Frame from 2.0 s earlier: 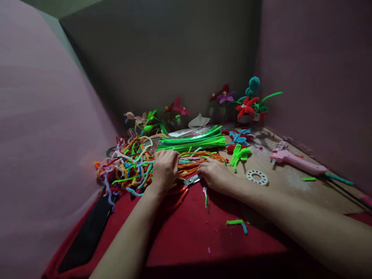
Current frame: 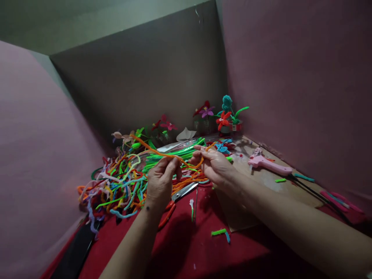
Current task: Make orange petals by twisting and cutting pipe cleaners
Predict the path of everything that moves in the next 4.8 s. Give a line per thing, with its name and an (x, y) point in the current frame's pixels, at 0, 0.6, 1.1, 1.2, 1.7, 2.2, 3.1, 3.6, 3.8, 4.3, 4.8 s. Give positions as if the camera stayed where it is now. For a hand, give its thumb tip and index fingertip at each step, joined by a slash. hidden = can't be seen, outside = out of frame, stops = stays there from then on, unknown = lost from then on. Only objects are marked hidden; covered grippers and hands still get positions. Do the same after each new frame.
orange pipe cleaner: (180, 160) (179, 169) (185, 167) (184, 168) (181, 170) (181, 174) (176, 168) stops
left hand: (177, 161)/(181, 166) (178, 169)/(178, 170) (185, 172)/(185, 171) (185, 173)/(184, 172) (183, 170)/(184, 173) (179, 168)/(178, 172) (183, 170)/(182, 179) (185, 172)/(183, 177) (183, 172)/(181, 176) (182, 171)/(181, 174) (180, 170)/(176, 176)
right hand: (201, 149)/(201, 145) (189, 164)/(188, 168) (182, 180)/(184, 186) (182, 179)/(184, 187) (186, 168)/(188, 173) (184, 177)/(183, 179) (184, 184)/(187, 191) (188, 189)/(188, 194) (187, 174)/(183, 183) (184, 181)/(181, 182) (184, 177)/(182, 183)

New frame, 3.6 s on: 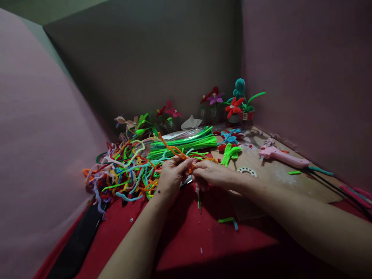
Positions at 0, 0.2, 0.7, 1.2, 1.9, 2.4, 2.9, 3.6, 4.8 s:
orange pipe cleaner: (183, 156) (182, 156) (183, 156) (182, 157) (184, 158) (186, 159) (197, 153) (195, 155) (191, 164)
left hand: (193, 159)/(190, 164) (190, 158)/(188, 163) (190, 158)/(188, 161) (188, 157)/(183, 162) (188, 157)/(182, 160) (193, 160)/(188, 161) (199, 164)/(199, 166) (204, 168)/(199, 173) (190, 167)/(192, 169)
right hand: (195, 177)/(195, 182) (194, 161)/(190, 170) (191, 168)/(188, 169) (191, 164)/(188, 170) (189, 172)/(192, 175) (192, 172)/(196, 177) (196, 158)/(198, 158) (197, 160)/(199, 160) (196, 171)/(201, 172)

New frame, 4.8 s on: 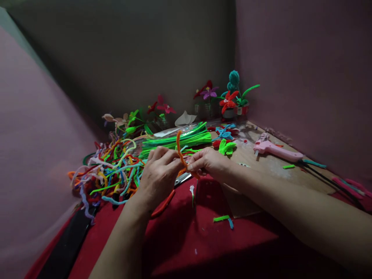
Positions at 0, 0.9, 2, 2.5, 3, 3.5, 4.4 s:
orange pipe cleaner: (184, 163) (180, 160) (180, 156) (180, 162) (184, 168) (182, 168) (183, 160)
left hand: (183, 166)/(185, 168) (174, 162)/(174, 160) (184, 163)/(180, 169) (187, 170)/(184, 176) (182, 167)/(177, 174) (182, 163)/(178, 170) (184, 159)/(184, 160)
right hand: (188, 170)/(193, 171) (186, 165)/(189, 170) (185, 168)/(189, 173) (190, 169)/(188, 176) (186, 165)/(188, 170) (186, 171)/(185, 177) (182, 166)/(183, 174)

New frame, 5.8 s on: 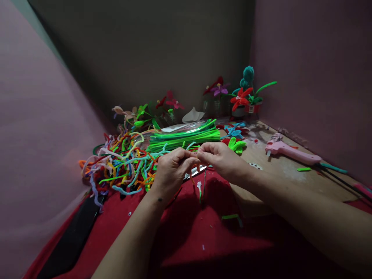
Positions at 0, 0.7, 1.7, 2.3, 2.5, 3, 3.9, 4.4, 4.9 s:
orange pipe cleaner: (196, 155) (197, 161) (198, 162) (213, 170) (213, 170) (209, 166) (199, 172) (196, 164) (194, 162)
left hand: (196, 160)/(195, 161) (197, 160)/(196, 159) (199, 160)/(198, 165) (206, 168)/(206, 162) (207, 167)/(210, 159) (203, 164)/(204, 159) (200, 159)/(196, 161) (196, 155)/(194, 159) (192, 153)/(191, 157)
right hand: (196, 154)/(201, 161) (194, 154)/(202, 161) (199, 159)/(202, 157) (215, 128)/(219, 136) (207, 140)/(211, 145) (215, 160)/(213, 161) (199, 169)/(198, 175) (195, 169)/(194, 173) (192, 165)/(189, 171)

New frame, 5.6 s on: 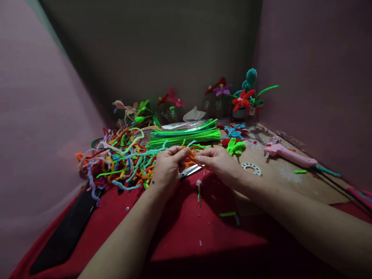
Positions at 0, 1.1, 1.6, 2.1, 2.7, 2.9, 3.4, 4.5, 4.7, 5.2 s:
orange pipe cleaner: (192, 157) (197, 157) (196, 158) (195, 160) (195, 157) (195, 157) (194, 158) (191, 165) (193, 166) (199, 154)
left hand: (191, 150)/(187, 156) (196, 152)/(193, 155) (194, 152)/(193, 157) (191, 151)/(192, 154) (195, 153)/(193, 157) (195, 152)/(193, 157) (195, 152)/(192, 159) (194, 152)/(191, 159) (196, 153)/(194, 160) (194, 156)/(197, 152)
right hand: (194, 157)/(191, 164) (192, 164)/(191, 167) (191, 163)/(190, 166) (194, 159)/(195, 166) (192, 160)/(192, 168) (193, 160)/(194, 168) (192, 163)/(192, 170) (193, 166)/(199, 171) (193, 166)/(200, 169) (200, 154)/(199, 155)

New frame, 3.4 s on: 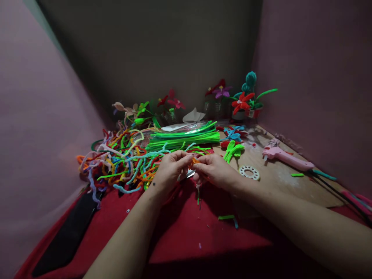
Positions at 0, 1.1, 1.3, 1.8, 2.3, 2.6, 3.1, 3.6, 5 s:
orange pipe cleaner: (194, 162) (191, 169) (193, 169) (199, 157) (200, 156) (199, 158) (199, 157) (198, 159) (201, 165)
left hand: (195, 156)/(192, 163) (194, 156)/(191, 163) (196, 157)/(194, 163) (194, 160)/(197, 156) (197, 165)/(198, 164) (197, 167)/(196, 170) (196, 161)/(192, 163) (195, 164)/(193, 166) (198, 171)/(199, 175)
right hand: (192, 167)/(192, 173) (193, 170)/(198, 174) (193, 170)/(200, 173) (200, 158)/(199, 159) (201, 160)/(203, 159) (200, 164)/(204, 162) (201, 163)/(206, 162) (202, 167)/(205, 166) (199, 168)/(204, 168)

